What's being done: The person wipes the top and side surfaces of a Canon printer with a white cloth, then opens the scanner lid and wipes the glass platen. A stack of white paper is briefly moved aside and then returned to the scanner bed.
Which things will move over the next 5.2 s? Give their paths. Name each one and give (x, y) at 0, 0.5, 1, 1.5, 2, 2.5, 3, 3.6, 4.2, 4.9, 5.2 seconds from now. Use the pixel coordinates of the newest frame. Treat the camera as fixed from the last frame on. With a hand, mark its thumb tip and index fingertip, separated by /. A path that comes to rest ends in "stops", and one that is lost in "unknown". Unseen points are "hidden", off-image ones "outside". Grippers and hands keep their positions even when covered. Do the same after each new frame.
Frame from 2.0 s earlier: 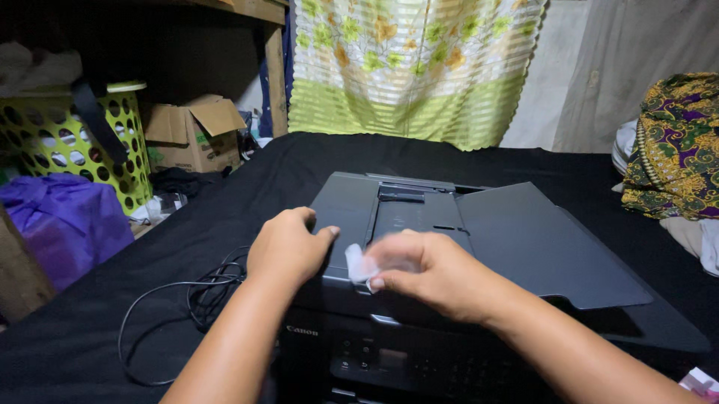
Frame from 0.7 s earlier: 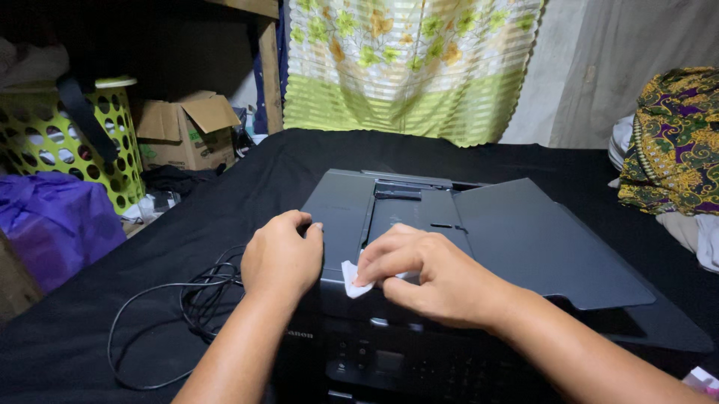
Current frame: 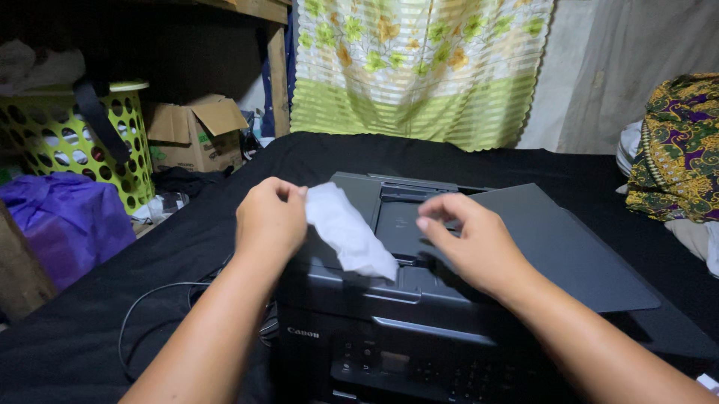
white cloth: (348, 232) (347, 228) (323, 224) (331, 239) (355, 226) (317, 232) (350, 226) (352, 203) (348, 208) (371, 197) (373, 208)
left hand: (304, 187)/(295, 197) (376, 224)/(350, 207) (347, 230)/(324, 210) (351, 250)/(326, 224) (371, 236)/(353, 212) (335, 239)/(311, 216) (365, 235)/(346, 212) (371, 210)/(352, 192) (365, 212)/(348, 196) (385, 199)/(370, 184) (387, 213)/(372, 193)
right hand: (420, 223)/(422, 213) (429, 242)/(437, 224) (433, 245)/(440, 228) (438, 248)/(443, 235) (439, 248)/(443, 230) (439, 250)/(444, 231) (438, 250)/(443, 232) (435, 254)/(439, 232) (430, 249)/(435, 227) (431, 246)/(439, 235) (430, 247)/(439, 234)

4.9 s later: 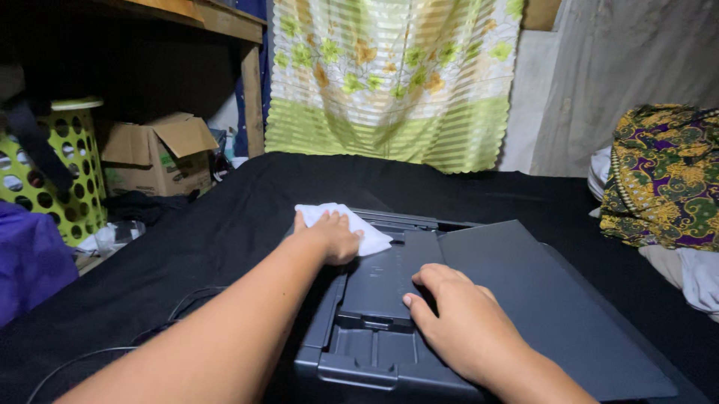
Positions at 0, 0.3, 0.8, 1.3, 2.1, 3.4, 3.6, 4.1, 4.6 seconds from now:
white cloth: (343, 229) (344, 244) (297, 248) (326, 294) (340, 272) (346, 251) (353, 235) (328, 231) (303, 253)
left hand: (358, 232)/(342, 213) (359, 250)/(344, 226) (314, 255)/(296, 230) (348, 306)/(321, 267) (363, 285)/(345, 257) (360, 258)/(358, 238) (368, 239)/(365, 223) (343, 235)/(328, 218) (321, 258)/(298, 234)

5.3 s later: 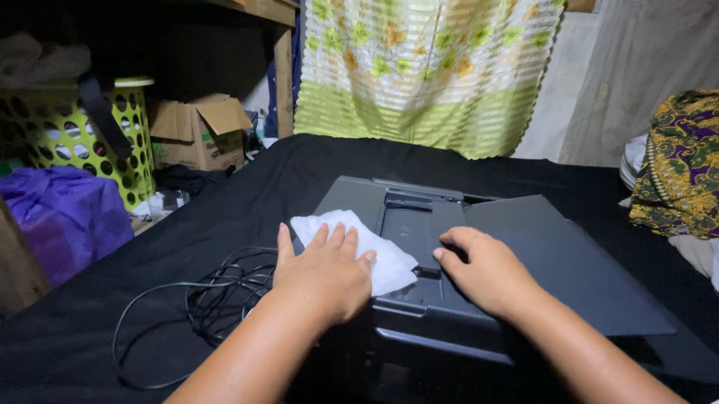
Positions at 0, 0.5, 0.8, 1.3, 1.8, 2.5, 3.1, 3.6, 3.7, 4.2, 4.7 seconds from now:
white cloth: (357, 250) (340, 238) (359, 236) (332, 236) (367, 226) (337, 233) (334, 256) (413, 257) (414, 255) (411, 249) (378, 254)
left hand: (366, 255)/(347, 226) (354, 243)/(335, 219) (373, 247)/(361, 221) (350, 246)/(324, 220) (385, 232)/(364, 207) (351, 242)/(335, 216) (334, 272)/(333, 236) (426, 297)/(414, 242) (434, 293)/(416, 241) (431, 284)/(413, 240) (398, 279)/(362, 222)

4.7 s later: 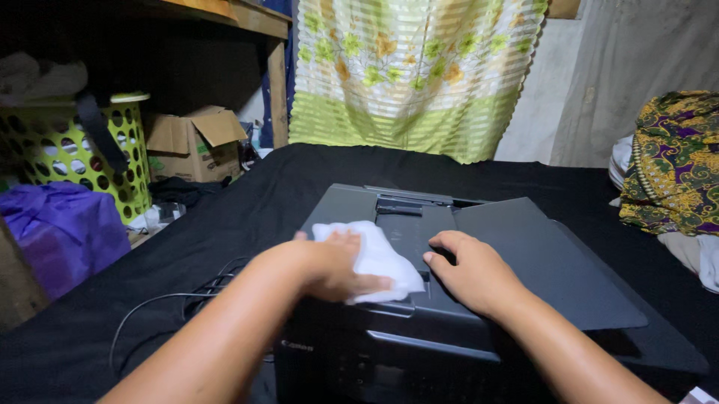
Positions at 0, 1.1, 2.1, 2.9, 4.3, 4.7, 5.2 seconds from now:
white cloth: (370, 261) (390, 212) (374, 203) (371, 200) (329, 262) (335, 244) (391, 247)
left hand: (389, 285)/(354, 231) (394, 207)/(384, 197) (378, 197)/(366, 190) (384, 200)/(363, 194) (353, 267)/(317, 237) (355, 243)/(318, 222) (396, 241)/(391, 225)
right hand: (427, 257)/(433, 245) (411, 238)/(422, 230) (410, 241)/(427, 226) (411, 240)/(428, 224) (415, 241)/(430, 226) (415, 240)/(428, 229) (401, 240)/(397, 221)

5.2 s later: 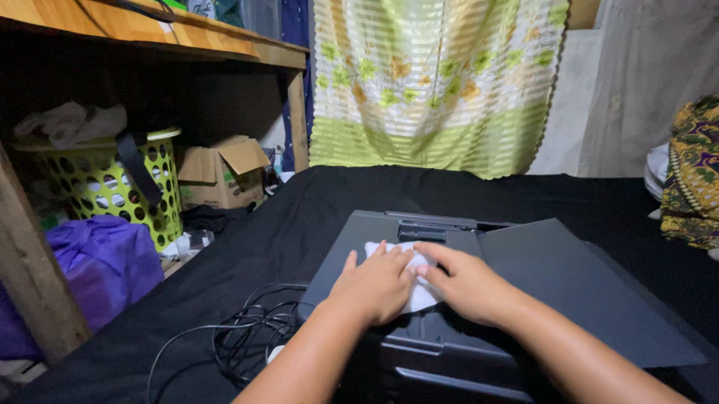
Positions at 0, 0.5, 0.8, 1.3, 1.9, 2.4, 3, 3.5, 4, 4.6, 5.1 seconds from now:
white cloth: (409, 275) (447, 261) (438, 274) (438, 269) (440, 270) (438, 270) (416, 257) (431, 262) (408, 270) (426, 272) (427, 273)
left hand: (413, 270)/(408, 253) (402, 269)/(384, 245) (396, 271)/(378, 245) (387, 273)/(374, 261) (402, 274)/(374, 248) (399, 277)/(376, 258) (377, 272)/(364, 253) (378, 265)/(366, 250) (382, 271)/(371, 252) (397, 266)/(375, 252) (401, 265)/(376, 245)
right hand: (419, 268)/(414, 248) (449, 277)/(474, 272) (444, 282)/(438, 267) (435, 281)/(445, 267) (436, 282)/(444, 269) (434, 284)/(442, 267) (429, 275)/(417, 260) (431, 276)/(435, 256) (425, 287)/(401, 273) (444, 293)/(424, 276) (443, 292)/(424, 272)

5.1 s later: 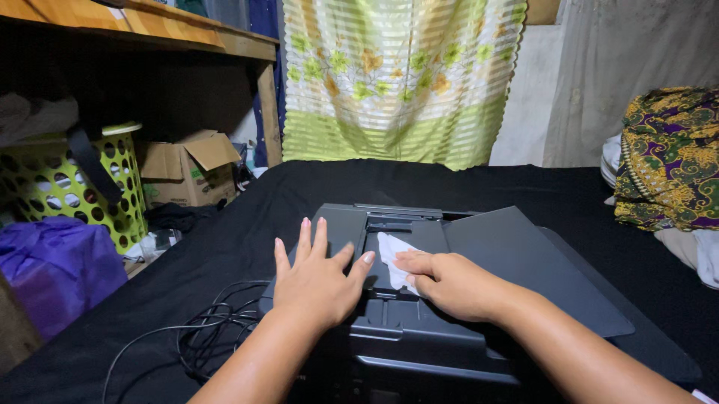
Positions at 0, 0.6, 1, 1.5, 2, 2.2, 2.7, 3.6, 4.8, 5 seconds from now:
white cloth: (399, 263) (400, 260) (400, 260) (421, 251) (398, 260) (420, 260) stops
left hand: (372, 255)/(348, 237) (373, 257)/(349, 242) (377, 258)/(351, 243) (372, 257)/(352, 241) (369, 258)/(353, 243) (369, 260)/(353, 242) (369, 277)/(329, 245) (358, 274)/(322, 253) (370, 210)/(346, 170) (361, 261)/(342, 250)
right hand: (415, 280)/(396, 261) (417, 281)/(398, 266) (415, 279)/(396, 265) (430, 266)/(419, 254) (411, 280)/(395, 264) (426, 277)/(416, 261) stops

